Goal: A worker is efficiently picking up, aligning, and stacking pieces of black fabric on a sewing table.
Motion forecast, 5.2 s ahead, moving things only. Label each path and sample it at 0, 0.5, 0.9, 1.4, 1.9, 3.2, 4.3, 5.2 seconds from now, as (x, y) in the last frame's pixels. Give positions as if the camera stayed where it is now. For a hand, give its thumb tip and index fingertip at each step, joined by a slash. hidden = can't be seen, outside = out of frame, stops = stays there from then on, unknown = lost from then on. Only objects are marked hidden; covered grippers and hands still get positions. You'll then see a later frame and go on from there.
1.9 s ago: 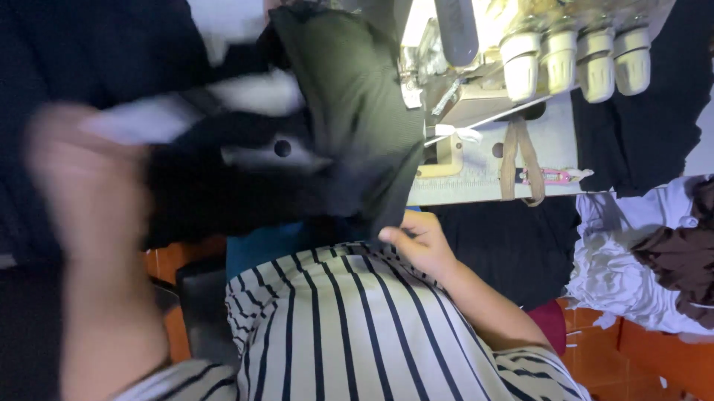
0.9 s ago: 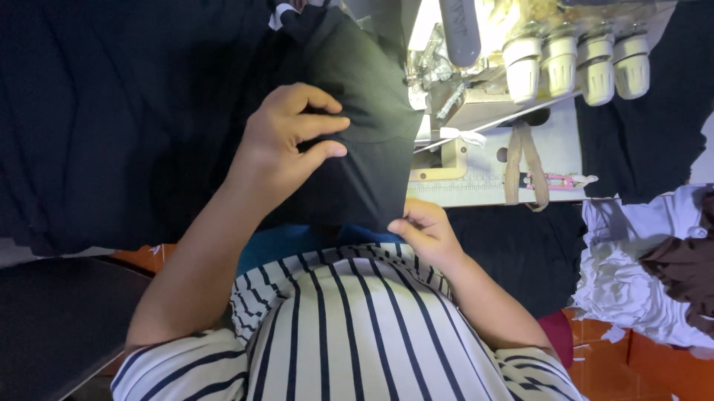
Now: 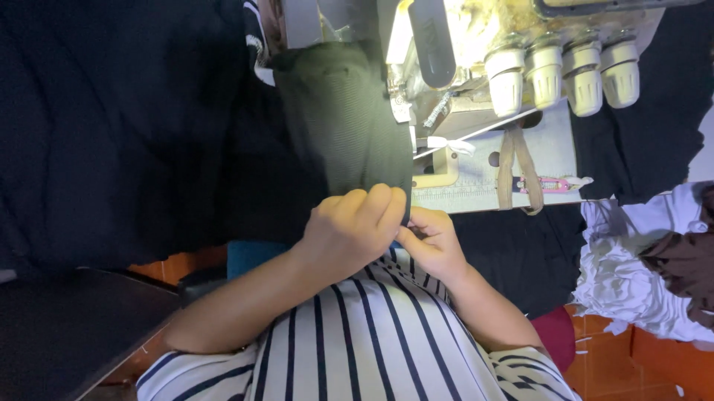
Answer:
black fabric garment: (335, 134) (334, 131) (335, 148) (338, 154) (341, 149) (314, 120) (285, 202) (541, 286)
left hand: (380, 192)/(381, 221) (373, 218)/(401, 214) (381, 255)/(399, 254) (380, 264)/(398, 261) (384, 286)/(397, 283) (356, 133)/(381, 97) (371, 256)/(367, 230) (462, 268)/(474, 260)
right hand: (392, 227)/(387, 233) (393, 219)/(393, 236) (385, 239)/(382, 248) (390, 256)/(387, 262) (395, 253)/(391, 238) (400, 155)/(408, 134) (406, 219)/(395, 203) (556, 336)/(554, 318)

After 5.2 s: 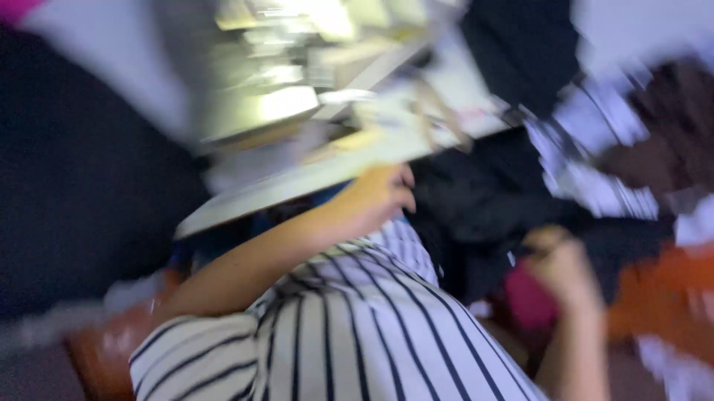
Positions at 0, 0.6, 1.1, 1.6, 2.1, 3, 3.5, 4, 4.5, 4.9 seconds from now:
black fabric garment: (496, 217) (450, 195) stops
black fabric garment: hidden (36, 191) (21, 201) (54, 202) outside (280, 229) (268, 246) (218, 169) (228, 148) (241, 149)
left hand: (404, 213)/(411, 203) outside (15, 103)/(8, 111) (19, 172)/(19, 158) outside (224, 212)/(237, 184) (84, 264)/(92, 252) (160, 23)/(167, 33) (152, 9)/(154, 14) (146, 86)/(134, 77)
right hand: (526, 258)/(520, 243) (363, 235)/(354, 215) (214, 262)/(210, 255) (148, 200)/(133, 181) (113, 195)/(60, 135) (371, 213)/(365, 207) (467, 251)/(457, 259) (368, 222)/(360, 209) (377, 211)/(382, 216) (476, 87)/(483, 89)

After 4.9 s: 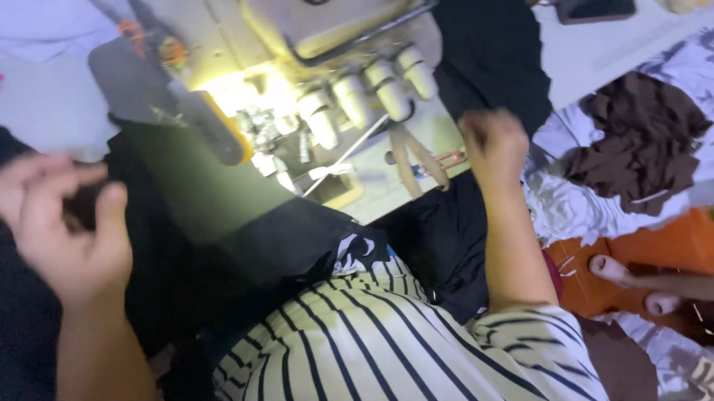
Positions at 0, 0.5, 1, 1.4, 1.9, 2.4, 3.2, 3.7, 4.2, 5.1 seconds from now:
black fabric garment: (229, 228) (229, 228) (229, 228) (229, 228) (229, 228) (229, 228) (185, 205) (188, 201) (180, 222) (181, 222)
small black fabric piece: hidden (498, 55) (392, 236) (305, 321) (238, 231) (253, 230) (276, 216) (279, 206) (263, 224) (280, 222)
left hand: (114, 179)/(99, 171) (195, 291)/(206, 288) (396, 212)/(396, 187) (269, 298)/(284, 280) (204, 175)/(180, 165) (220, 183)/(214, 188) (297, 245)/(264, 185) (282, 236)/(259, 186) (70, 213)/outside (194, 266)/(213, 271)
right hand: (461, 124)/(468, 126) (537, 46)/(529, 45) (388, 309)/(391, 290) (318, 305)/(333, 297) (268, 275)/(290, 277) (280, 262)/(294, 254) (311, 246)/(338, 255) (316, 242)/(325, 247) (292, 286)/(285, 280) (311, 272)/(305, 274)

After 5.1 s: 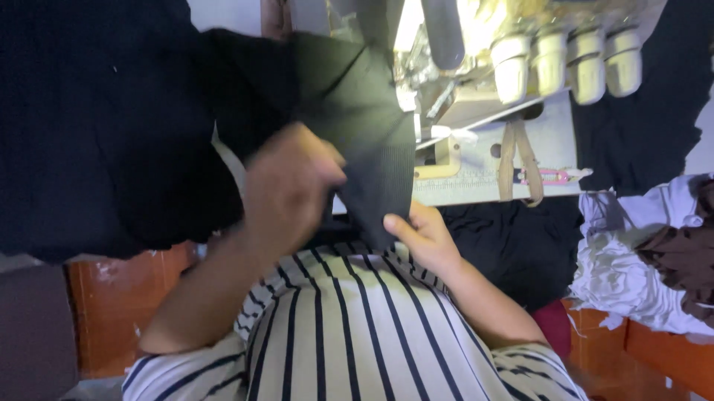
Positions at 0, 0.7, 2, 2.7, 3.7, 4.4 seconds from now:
black fabric garment: (312, 117) (314, 100) (308, 42) (323, 103) (323, 102) (330, 131)
small black fabric piece: (379, 162) (383, 123) (367, 85) hidden hidden hidden
left hand: (331, 158)/(338, 173) (395, 164)/(389, 200) (349, 169)/(351, 149) (381, 196)/(364, 218) (362, 194)/(358, 174) (347, 184)/(376, 188)
right hand: (389, 221)/(381, 221) (402, 190)/(401, 205) (384, 204)/(383, 198) (391, 216)/(387, 220) (403, 193)/(399, 205) (386, 204)/(379, 206)

